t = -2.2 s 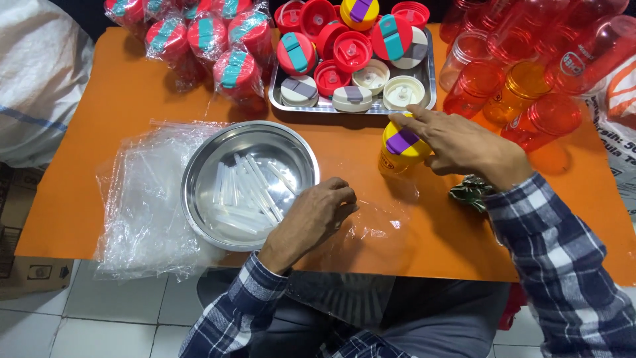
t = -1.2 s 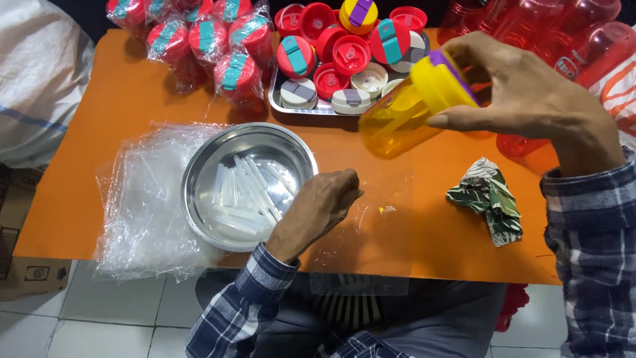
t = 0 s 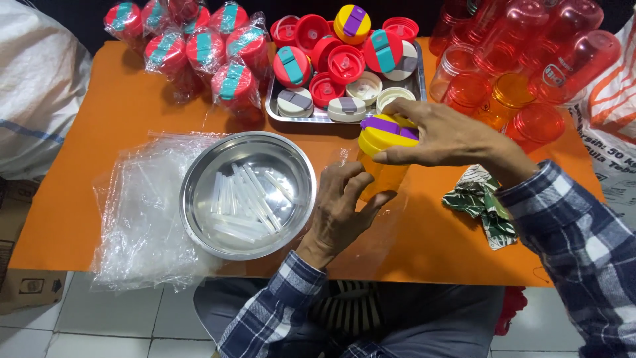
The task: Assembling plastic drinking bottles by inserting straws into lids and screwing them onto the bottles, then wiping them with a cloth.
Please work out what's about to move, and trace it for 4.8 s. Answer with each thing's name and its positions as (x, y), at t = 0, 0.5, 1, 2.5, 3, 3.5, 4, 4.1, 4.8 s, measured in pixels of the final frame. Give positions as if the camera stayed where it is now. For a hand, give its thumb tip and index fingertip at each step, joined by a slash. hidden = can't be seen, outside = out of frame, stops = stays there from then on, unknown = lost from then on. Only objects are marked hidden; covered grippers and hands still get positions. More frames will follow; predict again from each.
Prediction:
orange bottle with yellow and purple lid: (385, 153) (382, 145) (373, 149) (368, 167) (363, 176) (361, 183) (361, 177) (361, 179) (365, 169)
clear plastic bag: (370, 214) (370, 204) (370, 194) (365, 191) (364, 191) (367, 177) (355, 181) (355, 181) (366, 176)
left hand: (393, 190)/(373, 180) (391, 171)/(329, 127) (392, 168)/(326, 120) (381, 195)/(346, 135) (363, 160)/(351, 145) (347, 141)/(358, 145) (351, 131)/(362, 142) (372, 130)/(374, 137) (379, 204)/(348, 122)
right hand: (379, 161)/(382, 118) (381, 160)/(381, 105) (362, 178)/(367, 109) (379, 191)/(356, 146) (380, 203)/(365, 141) (393, 153)/(373, 146) (372, 185)/(357, 148) (370, 192)/(353, 146) (365, 186)/(368, 140)

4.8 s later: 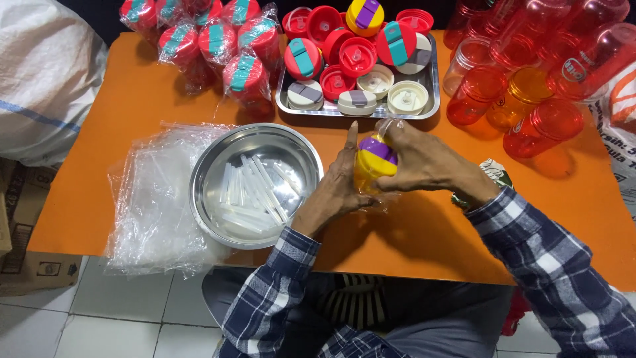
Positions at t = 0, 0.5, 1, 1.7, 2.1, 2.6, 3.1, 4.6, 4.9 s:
clear plastic bag: (376, 171) (381, 167) (378, 167) (380, 164) (384, 167) (391, 157) (389, 156) (380, 172) (382, 172)
left hand: (389, 199)/(359, 115) (400, 184)/(344, 118) (405, 183)/(343, 129) (404, 191)/(351, 131) (396, 187)/(366, 141) (387, 196)/(343, 143) (354, 135)/(357, 140) (353, 203)/(353, 185) (354, 199)/(353, 184)
right hand: (375, 181)/(379, 135) (381, 180)/(390, 139) (378, 179)/(390, 149) (380, 173)/(389, 142) (377, 183)/(389, 148) (441, 122)/(411, 114) (433, 102)/(419, 102) (393, 190)/(391, 157) (392, 190)/(393, 157)

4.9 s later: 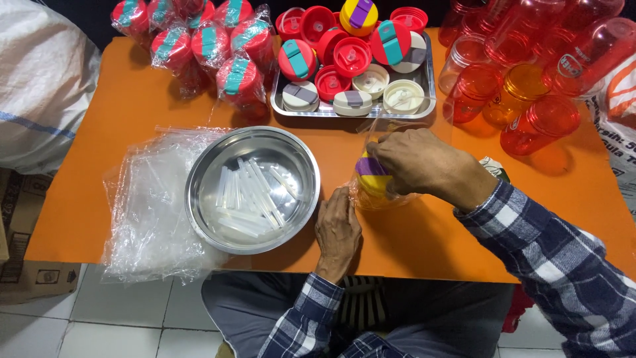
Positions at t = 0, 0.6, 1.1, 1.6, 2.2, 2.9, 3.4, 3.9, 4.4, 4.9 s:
orange bottle with yellow and purple lid: (375, 177) (376, 177) (383, 171) stops
clear plastic bag: (378, 174) (379, 174) (385, 166) (393, 164) (395, 158) (398, 155) (406, 152) (392, 157) stops
left hand: (351, 202)/(349, 187) (352, 202)/(349, 186) (369, 203)/(349, 183) (362, 185)/(362, 164) (365, 168)/(348, 156) (352, 150)/(342, 146) (358, 146)/(354, 96) (366, 152)/(362, 149) (385, 164)/(376, 125) (381, 188)/(381, 138)
right hand: (389, 193)/(388, 159) (389, 193)/(392, 162) (395, 150)/(398, 157) (458, 171)/(437, 159) (451, 161)/(444, 160) (467, 138)/(463, 138) (470, 163)/(510, 67) (430, 147)/(430, 137) (397, 170)/(412, 117) (390, 207)/(416, 123)

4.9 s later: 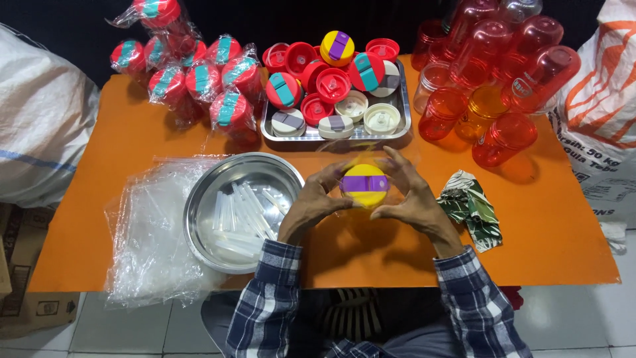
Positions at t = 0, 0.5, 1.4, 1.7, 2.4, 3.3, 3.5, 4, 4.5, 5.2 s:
clear plastic bag: (365, 179) (366, 179) (363, 181) (361, 182) (365, 194) (370, 195) (370, 194) (371, 194) (378, 191) (377, 191)
left hand: (360, 207)/(356, 162) (360, 202)/(351, 162) (351, 173)/(350, 167) (347, 173)/(351, 165) (338, 187)/(346, 188) (348, 201)/(348, 195) (361, 184)/(348, 196) (370, 209)/(347, 193) (372, 205)/(357, 164) (367, 213)/(368, 168)
right hand: (369, 224)/(387, 147) (377, 199)/(381, 156) (372, 176)/(372, 160) (377, 175)/(375, 167) (392, 183)/(385, 183) (410, 186)/(388, 184) (405, 184)/(388, 184) (409, 185)/(390, 182) (433, 179)/(419, 166) (396, 208)/(397, 201)

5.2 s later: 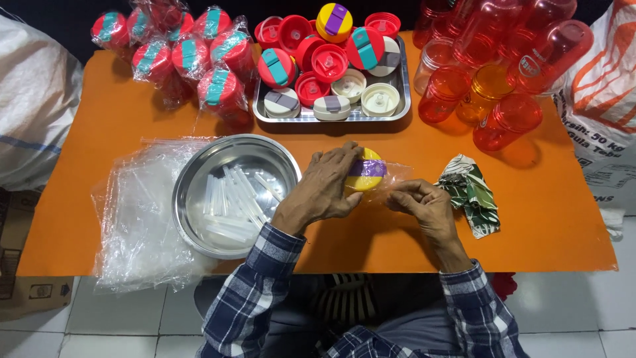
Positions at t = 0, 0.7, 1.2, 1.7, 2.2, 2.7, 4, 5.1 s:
clear plastic bag: (374, 176) (367, 175) (367, 174) (368, 176) (363, 173) (355, 173) stops
left hand: (363, 199)/(365, 152) (359, 196)/(365, 155) (358, 198)/(365, 156) (358, 198)/(358, 144) (375, 198)/(365, 139) (328, 192)/(335, 162) (342, 171)/(335, 169) (350, 184)/(342, 170)
right hand: (393, 193)/(395, 186) (378, 181)/(380, 175) (380, 176)/(382, 169) (401, 185)/(402, 174) (347, 195)/(354, 145) (345, 188)/(358, 146) (343, 181)/(361, 148) (344, 173)/(360, 148)

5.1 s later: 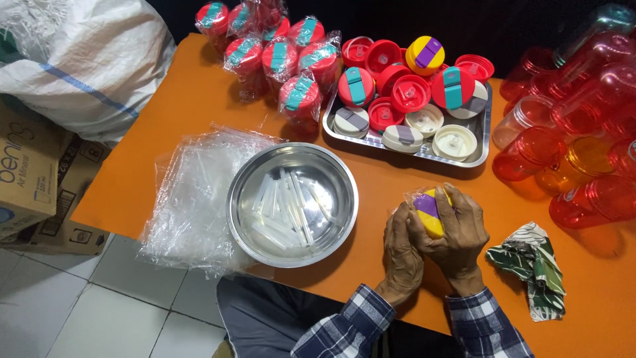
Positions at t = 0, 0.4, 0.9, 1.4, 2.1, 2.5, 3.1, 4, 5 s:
orange bottle with yellow and purple lid: (428, 212) (429, 209) (440, 212) (445, 214) (447, 214) (444, 209) (315, 123) (251, 91) (264, 98)
clear plastic bag: (424, 211) (425, 208) (434, 212) (444, 217) (447, 216) (443, 212) (322, 121) (252, 93) (264, 101)
left hand: (415, 224)/(408, 207) (408, 222)/(411, 201) (403, 224)/(385, 188) (434, 240)/(426, 181) (431, 235)/(454, 182) (437, 240)/(445, 183) (337, 155)/(316, 83) (265, 102)/(243, 67) (275, 112)/(259, 72)
right hand: (412, 211)/(438, 191) (409, 226)/(440, 186) (418, 233)/(458, 181) (429, 244)/(475, 188) (443, 247)/(460, 196) (450, 237)/(457, 187) (340, 134)/(359, 94) (271, 101)/(270, 98) (294, 119)/(294, 91)

